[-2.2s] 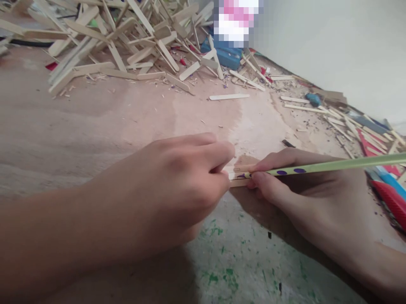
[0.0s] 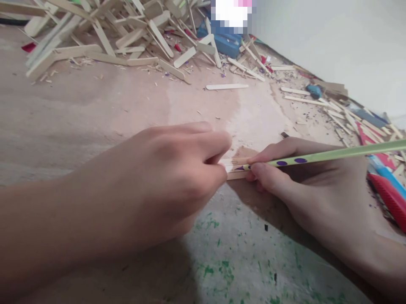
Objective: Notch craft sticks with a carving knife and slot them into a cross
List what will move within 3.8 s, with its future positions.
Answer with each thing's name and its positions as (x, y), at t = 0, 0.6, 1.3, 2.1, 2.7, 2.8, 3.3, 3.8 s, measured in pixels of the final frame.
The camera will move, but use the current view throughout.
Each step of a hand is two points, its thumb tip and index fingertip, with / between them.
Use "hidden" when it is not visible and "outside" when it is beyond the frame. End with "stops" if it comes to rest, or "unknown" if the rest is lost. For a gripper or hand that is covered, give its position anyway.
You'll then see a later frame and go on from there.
yellow-green pencil with purple spots: (324, 155) (329, 156) (340, 160) (340, 158) (333, 158) (335, 158) (335, 158) (335, 155)
left hand: (206, 172)/(206, 191) (207, 171)/(208, 190) (214, 172)/(220, 189) (218, 175)/(219, 188) (214, 174)/(216, 191) (215, 174)/(216, 190) (219, 174)/(217, 189) (220, 174)/(219, 187)
right hand: (252, 161)/(252, 167) (248, 161)/(250, 166) (250, 165)/(251, 170) (249, 163)/(247, 171) (246, 163)/(244, 173) (248, 160)/(245, 168) stops

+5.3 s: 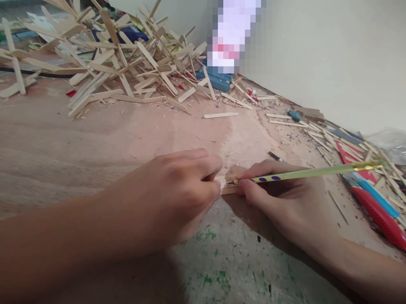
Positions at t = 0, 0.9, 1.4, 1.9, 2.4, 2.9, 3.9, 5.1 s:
yellow-green pencil with purple spots: (302, 174) (304, 172) (305, 172) (303, 171) (303, 169) (304, 170) (323, 186) (311, 188)
right hand: (238, 177)/(237, 182) (240, 178)/(241, 183) (243, 179)/(244, 184) (238, 180)/(241, 184) (239, 179)/(242, 183) (238, 178)/(241, 184) (252, 182)/(245, 184) (243, 191)/(244, 194)

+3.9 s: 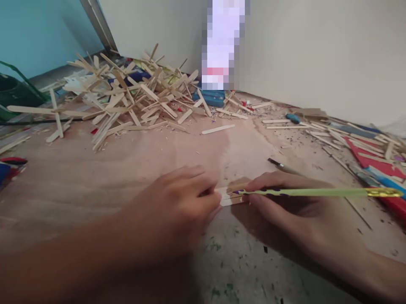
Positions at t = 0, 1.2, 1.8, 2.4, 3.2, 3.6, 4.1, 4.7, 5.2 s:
yellow-green pencil with purple spots: (311, 193) (300, 195) (299, 194) (299, 195) (298, 196) (300, 197) (298, 194) (301, 193) (301, 192)
left hand: (216, 201)/(214, 212) (215, 200)/(211, 212) (215, 199)/(211, 211) (213, 201)/(206, 214) (213, 201)/(209, 213) (212, 201)/(206, 214) (210, 200)/(207, 214) (212, 203)/(221, 206) (213, 204)/(220, 207)
right hand: (247, 192)/(240, 195) (240, 202)/(241, 205) (239, 200)/(240, 203) (237, 200)/(236, 203) (239, 201)/(236, 201) (238, 199)/(236, 202) (241, 198)/(242, 204) stops

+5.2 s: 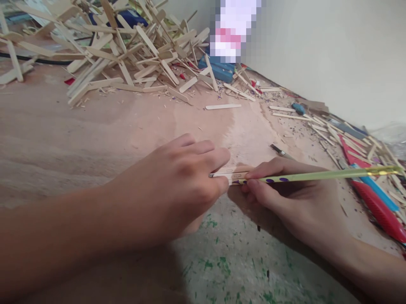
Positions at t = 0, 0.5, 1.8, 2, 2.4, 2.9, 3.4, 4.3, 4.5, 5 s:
left hand: (216, 182)/(221, 186) (216, 183)/(220, 188) (214, 183)/(211, 192) (212, 182)/(208, 194) (214, 182)/(209, 194) (215, 181)/(211, 192) (216, 181)/(216, 190) (218, 181)/(214, 191) (218, 182)/(215, 189) (214, 180)/(205, 196)

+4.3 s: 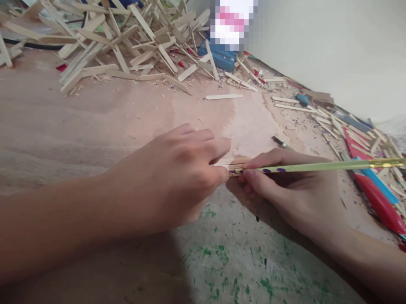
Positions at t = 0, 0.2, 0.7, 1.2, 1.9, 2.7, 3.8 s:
left hand: (217, 172)/(213, 183) (218, 173)/(215, 181) (214, 170)/(204, 187) (215, 171)/(209, 186) (213, 171)/(212, 183) (217, 171)/(213, 183) (216, 171)/(221, 179)
right hand: (243, 168)/(244, 172) (242, 168)/(244, 172) (240, 171)/(246, 174) (242, 172)/(246, 174) (243, 169)/(249, 174) (245, 171)/(252, 175) (249, 172)/(252, 179)

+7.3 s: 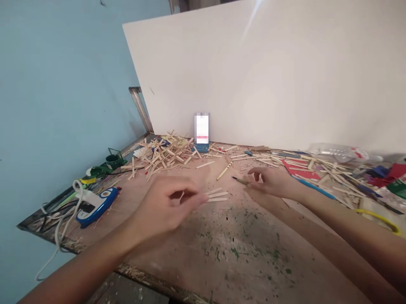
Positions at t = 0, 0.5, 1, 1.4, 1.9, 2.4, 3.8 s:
carving knife with olive wooden handle: (249, 183) (240, 175) (233, 175) (231, 176) (231, 174) (231, 175) (236, 179)
wooden craft stick: (213, 192) (213, 192) (212, 185) stops
left hand: (207, 196)/(201, 206) (209, 194)/(209, 188) (209, 186)/(207, 184) (204, 183)/(205, 188) (203, 184)/(205, 189) stops
right hand: (247, 181)/(248, 176) (235, 169)/(229, 166) (218, 168)/(216, 173) (217, 174)/(218, 173) (217, 171)/(216, 174) (216, 176)/(216, 180) (216, 181)/(213, 183)

